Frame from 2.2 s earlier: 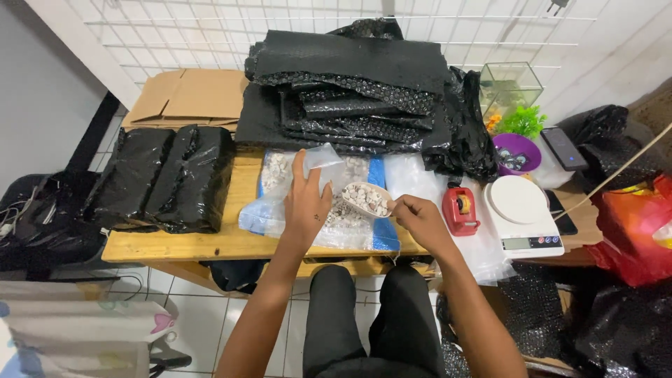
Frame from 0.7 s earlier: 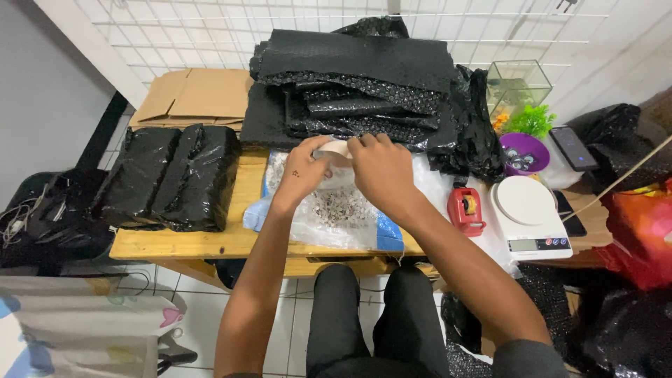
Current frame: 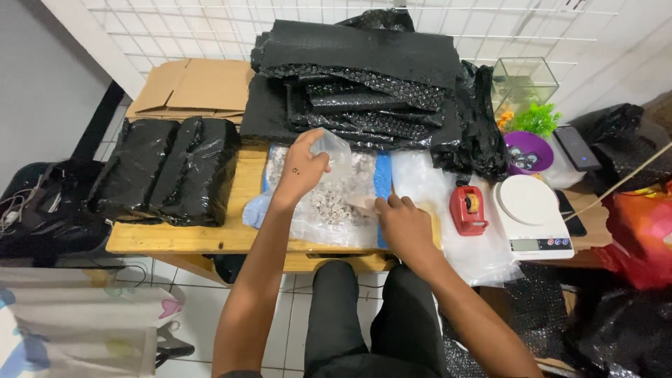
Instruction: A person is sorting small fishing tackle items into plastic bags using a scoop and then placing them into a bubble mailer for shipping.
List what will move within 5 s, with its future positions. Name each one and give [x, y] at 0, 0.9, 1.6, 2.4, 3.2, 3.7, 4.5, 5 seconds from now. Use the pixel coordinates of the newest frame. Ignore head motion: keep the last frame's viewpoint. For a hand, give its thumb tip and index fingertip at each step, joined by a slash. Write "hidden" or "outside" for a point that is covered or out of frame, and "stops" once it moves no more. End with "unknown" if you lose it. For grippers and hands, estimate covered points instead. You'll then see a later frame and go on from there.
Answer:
beige plastic scoop: [363, 204] [333, 204] [349, 194] [368, 197] [344, 173] [339, 174] [330, 153] [367, 208]
small clear plastic bag: [332, 158] [331, 154] [328, 148] [330, 159] [333, 182] [334, 183] [332, 174] [328, 166]
left hand: [322, 157]/[322, 132] [321, 160]/[319, 130] [315, 152]/[310, 121] [321, 161]/[313, 132] [324, 179]/[322, 151] [324, 182]/[324, 151] [318, 173]/[315, 149] [321, 169]/[321, 144]
right hand: [386, 219]/[383, 212] [345, 205]/[347, 212] [366, 206]/[365, 212] [383, 204]/[379, 209] [373, 166]/[377, 180] [363, 167]/[370, 172] [359, 162]/[367, 158] [387, 206]/[388, 206]

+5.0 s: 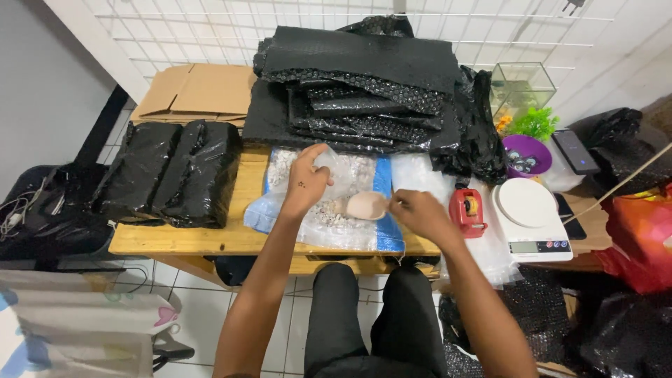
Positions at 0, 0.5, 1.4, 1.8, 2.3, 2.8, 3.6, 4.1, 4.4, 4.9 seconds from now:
beige plastic scoop: [369, 206] [340, 206] stops
small clear plastic bag: [330, 168] [342, 165] [408, 206] [422, 217] [434, 228] [425, 227] [471, 226] [506, 233] [511, 219] [527, 216]
left hand: [323, 171]/[323, 146] [334, 164]/[337, 135] [424, 198]/[415, 193] [418, 209]/[414, 211] [431, 229]/[422, 227] [419, 237]/[408, 232] [448, 214]/[433, 212] [496, 228]/[470, 225] [498, 215]/[473, 212] [515, 213]/[490, 211]
right hand: [388, 207]/[389, 208] [362, 204]/[366, 199] [388, 220]/[390, 203] [414, 232]/[413, 209] [443, 211]/[445, 198] [436, 228]/[429, 211] [524, 225]/[499, 224] [573, 263]/[560, 246] [563, 261]/[552, 245] [566, 261]/[555, 246]

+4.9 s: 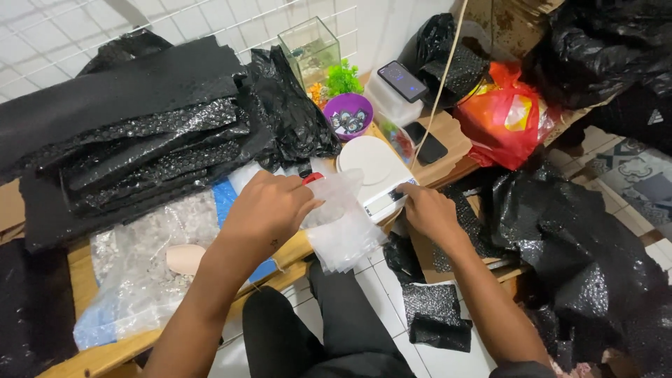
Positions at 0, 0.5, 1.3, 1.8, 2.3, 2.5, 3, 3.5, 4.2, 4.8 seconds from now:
small clear plastic bag: [335, 196] [366, 192] [364, 169] [365, 147] [367, 145] [368, 147] [368, 147] [366, 147] [360, 148] [354, 154]
left hand: [320, 201]/[302, 208] [351, 196]/[334, 202] [346, 169]/[332, 178] [342, 143]/[336, 157] [349, 146]/[345, 152] [354, 151]/[349, 145] [366, 147]/[356, 131] [364, 138]/[356, 124] [340, 163]/[338, 141] [337, 173]/[335, 136]
right hand: [411, 201]/[400, 190] [404, 163]/[393, 165] [381, 141]/[376, 138] [389, 123]/[382, 121] [387, 122]/[378, 122] [387, 124]/[378, 125] [380, 123]/[379, 120] [383, 123]/[381, 119] [409, 145]/[408, 142] [373, 136]/[366, 140]

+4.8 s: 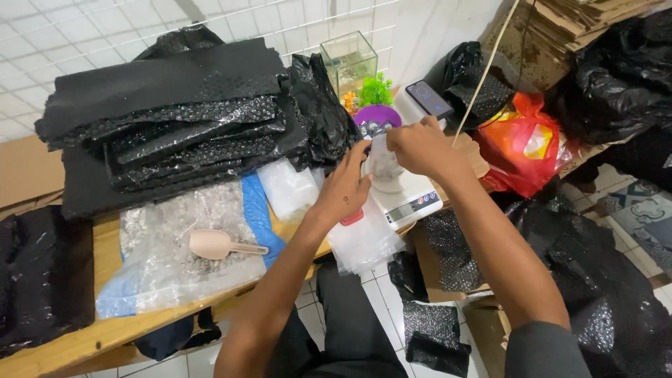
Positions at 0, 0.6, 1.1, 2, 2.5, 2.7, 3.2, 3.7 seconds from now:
beige plastic scoop: [216, 245] [216, 245] [216, 245] [216, 245] [203, 249] [197, 251] [213, 241] [194, 247]
small clear plastic bag: [383, 161] [388, 165] [388, 168] [398, 156] stops
left hand: [367, 175]/[369, 140] [381, 185]/[372, 154] [386, 186]/[375, 153] [286, 226]/[287, 208] [185, 292]/[188, 292] [181, 296]/[185, 294] [181, 281]/[182, 260] [167, 268]/[152, 236]
right hand: [401, 146]/[393, 149] [405, 160]/[403, 161] [401, 162]/[403, 163] [317, 179]/[313, 175] [199, 260]/[197, 259] [192, 253]/[180, 246] [235, 253]/[228, 236] [216, 265]/[211, 251]

